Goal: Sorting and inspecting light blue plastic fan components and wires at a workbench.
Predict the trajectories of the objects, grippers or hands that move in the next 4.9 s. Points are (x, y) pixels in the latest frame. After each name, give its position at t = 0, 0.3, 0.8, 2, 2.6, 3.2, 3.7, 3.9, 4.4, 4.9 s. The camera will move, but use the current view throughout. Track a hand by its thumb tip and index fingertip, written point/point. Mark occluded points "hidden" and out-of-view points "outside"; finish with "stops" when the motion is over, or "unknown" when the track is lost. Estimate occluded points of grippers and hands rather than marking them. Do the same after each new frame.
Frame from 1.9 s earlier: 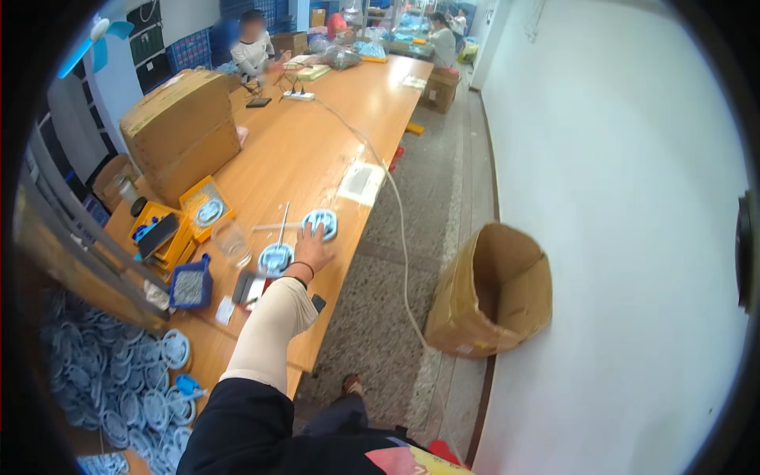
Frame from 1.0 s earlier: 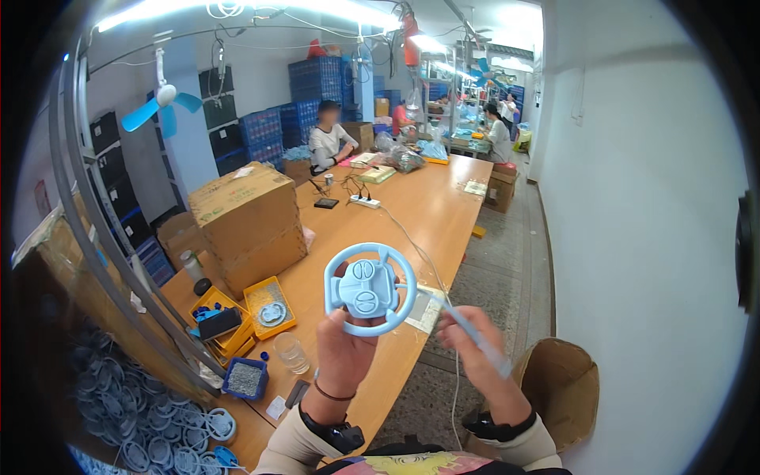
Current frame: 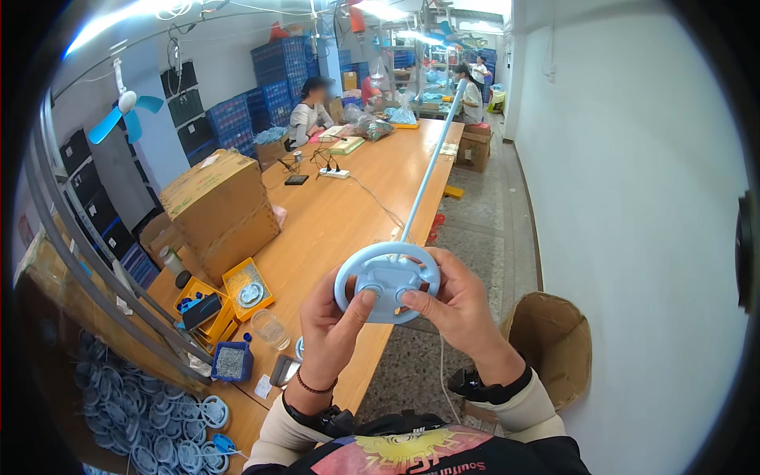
light blue steering-wheel remote with antenna: (387, 283) (393, 283) (396, 281) (359, 307) (401, 355) (400, 368) (418, 367) (423, 372) (415, 331) (503, 220)
left hand: (371, 295)/(363, 263) (375, 299)/(368, 264) (378, 302)/(371, 265) (338, 301)/(347, 289) (390, 340)/(412, 338) (391, 348)/(419, 340) (402, 361)/(420, 353) (407, 366)/(425, 357) (389, 322)/(403, 314) (389, 350)/(387, 343)
right hand: (405, 298)/(408, 258) (416, 293)/(413, 258) (421, 295)/(416, 256) (397, 318)/(401, 295) (438, 315)/(428, 308) (433, 330)/(428, 331) (450, 330)/(456, 335) (456, 335)/(459, 336) (442, 336)/(439, 324) (510, 227)/(514, 222)

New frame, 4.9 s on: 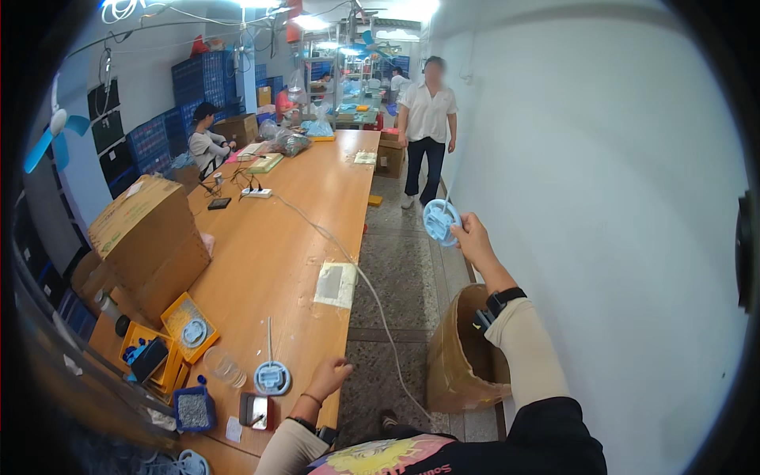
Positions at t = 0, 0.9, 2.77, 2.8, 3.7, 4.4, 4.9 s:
light blue steering-wheel remote with antenna: (442, 222) (440, 229) (396, 257) (394, 262) (370, 272) hidden hidden
left hand: (348, 367)/(344, 360) (423, 242)/(428, 221) (353, 279)/(349, 248) (342, 281)/(335, 253) outside outside unknown
right hand: (449, 228)/(452, 223) (454, 241)/(451, 224) (415, 285)/(409, 269) (414, 294)/(408, 278) (398, 465)/(387, 459) outside outside

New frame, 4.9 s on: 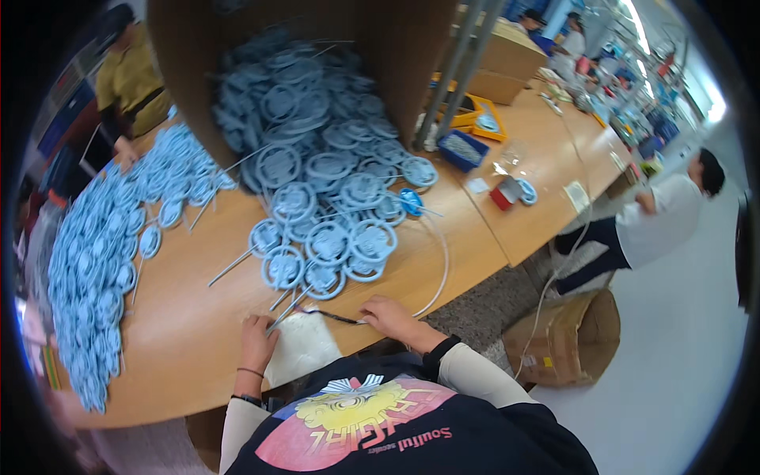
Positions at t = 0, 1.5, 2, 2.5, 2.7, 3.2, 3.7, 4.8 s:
pink and blue toy car: hidden (418, 469) (505, 341) (497, 229) (496, 221) (501, 218) stops
white test cable with red and blue leads: (435, 297) (434, 301) (434, 301) (434, 301) (434, 301) (434, 301) (439, 288) (457, 281)
light blue steering-wheel remote with antenna: (322, 279) (322, 279) (322, 279) (322, 280) (331, 281) (311, 296) (319, 293) (282, 343)
left hand: (276, 333)/(271, 325) (259, 317)/(256, 312) (268, 323)/(263, 320) (266, 329)/(263, 327) (264, 322)/(260, 321) (265, 278)/(259, 277) (300, 283)/(298, 281) (273, 361)/(279, 330)
right hand: (368, 317)/(366, 310) (418, 463)/(424, 473) (494, 361)/(526, 347) (500, 247)/(510, 227) (499, 236)/(507, 217) (501, 234)/(518, 202) (348, 314)/(347, 305) (351, 279)/(350, 277)

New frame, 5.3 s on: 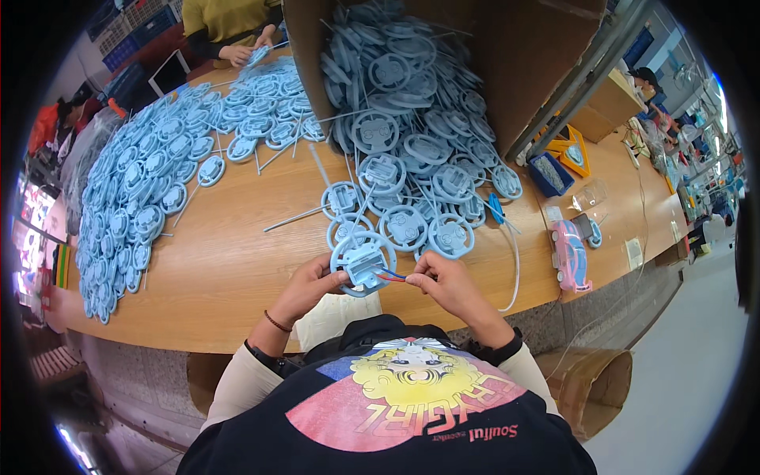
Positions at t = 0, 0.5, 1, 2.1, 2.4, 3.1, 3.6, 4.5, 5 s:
white test cable with red and blue leads: (514, 294) (517, 298) (513, 304) (523, 301) (521, 311) (525, 304) (526, 297) (527, 297) (511, 302)
light blue steering-wheel remote with antenna: (363, 262) (381, 262) (368, 261) (215, 157) hidden hidden hidden hidden hidden
light blue steering-wheel remote with antenna: (403, 228) (403, 228) (403, 228) (403, 228) (403, 228) (423, 220) (384, 219) (400, 235) (363, 263)
left hand: (346, 271)/(352, 264) (363, 258)/(370, 255) (349, 251)/(359, 250) (256, 191)/(269, 189) (380, 246)/(395, 221) (407, 227)/(409, 197) (371, 210)/(379, 206) (386, 222)/(398, 225) (347, 242)/(362, 248)
right hand: (410, 279)/(421, 275) (409, 277)/(421, 275) (402, 276)/(413, 272) (427, 280)/(436, 282) (425, 282)/(434, 283) (453, 234)/(450, 236) (439, 244)/(441, 243) (433, 257)/(440, 257) (404, 277)/(410, 273)

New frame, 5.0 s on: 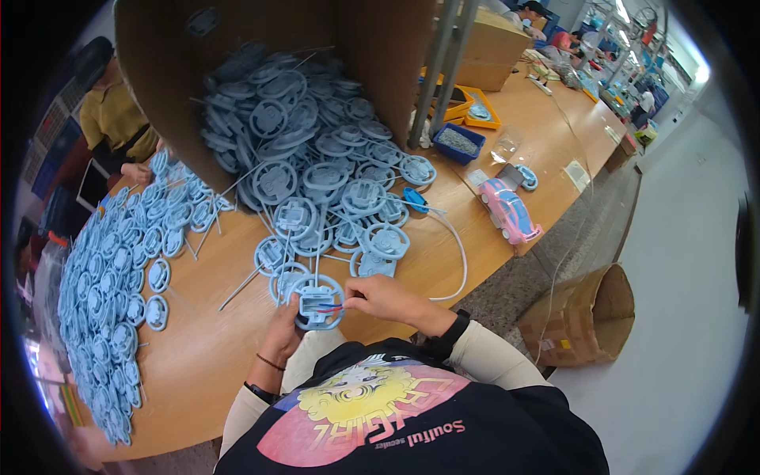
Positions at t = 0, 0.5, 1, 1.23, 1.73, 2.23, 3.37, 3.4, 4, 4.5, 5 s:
white test cable with red and blue leads: (461, 285) (470, 275) (468, 275) (450, 274) (457, 279) (457, 287) (464, 263) (464, 261) (453, 256) (433, 256) (453, 267)
light blue steering-wheel remote with antenna: (316, 303) (146, 265) hidden hidden hidden hidden hidden hidden hidden hidden hidden
light blue steering-wheel remote with antenna: (289, 283) (289, 283) (290, 297) (287, 281) (322, 278) (314, 293) hidden hidden hidden hidden hidden
light blue steering-wheel remote with antenna: (274, 255) (274, 255) (274, 255) (274, 255) (274, 255) (274, 255) (317, 292) (317, 293) (258, 246) (330, 298) (314, 286)
left hand: (290, 291)/(307, 291) (266, 278)/(260, 271) (279, 287)/(280, 292) (262, 284)/(269, 276) (295, 281)/(303, 271) (290, 287)/(312, 284) (316, 284)/(324, 261) (318, 287)/(326, 265) (261, 259)/(249, 238) (320, 296)/(329, 280) (296, 290)/(302, 281)
right hand: (349, 304)/(355, 298) (377, 286)/(384, 285) (372, 287)/(378, 286) (355, 291)/(363, 289) (349, 289)/(359, 286) (340, 302)/(346, 297) (369, 287)/(374, 285) (368, 286)/(373, 284) (383, 269)/(385, 268) (358, 278)/(361, 277) (351, 289)/(358, 288)

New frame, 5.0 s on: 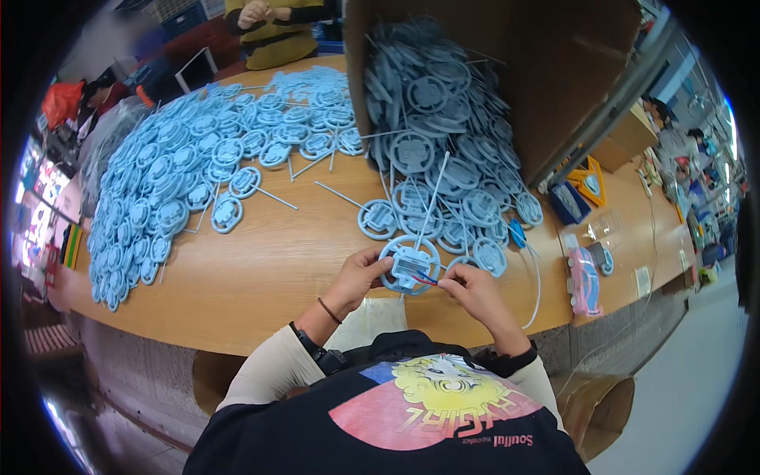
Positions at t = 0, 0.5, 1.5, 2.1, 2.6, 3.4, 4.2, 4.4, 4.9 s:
white test cable with red and blue leads: (537, 303) (534, 317) (536, 311) (528, 322) (530, 313) (541, 319) (533, 325) (526, 328) (500, 338)
light blue steering-wheel remote with antenna: (410, 264) (421, 268) (280, 144) hidden hidden hidden hidden hidden hidden
light blue steering-wheel remote with antenna: (379, 218) (379, 218) (379, 218) (397, 271) (438, 251) (441, 258) (422, 263) (418, 275) (348, 295)
left hand: (390, 259)/(396, 254) (391, 262)/(402, 261) (316, 192)/(316, 179) (380, 296)/(390, 254) (417, 246)/(424, 235) (416, 246)/(424, 244) (395, 249)/(403, 247) (397, 260)/(409, 262) (336, 272)/(345, 281)
right hand: (443, 282)/(448, 284) (439, 286)/(443, 285) (445, 291)/(447, 293) (431, 282)/(432, 278) (460, 257)/(451, 254) (456, 279)/(463, 277) (441, 287)/(448, 284) (433, 294)/(441, 293) (399, 318)/(407, 317)

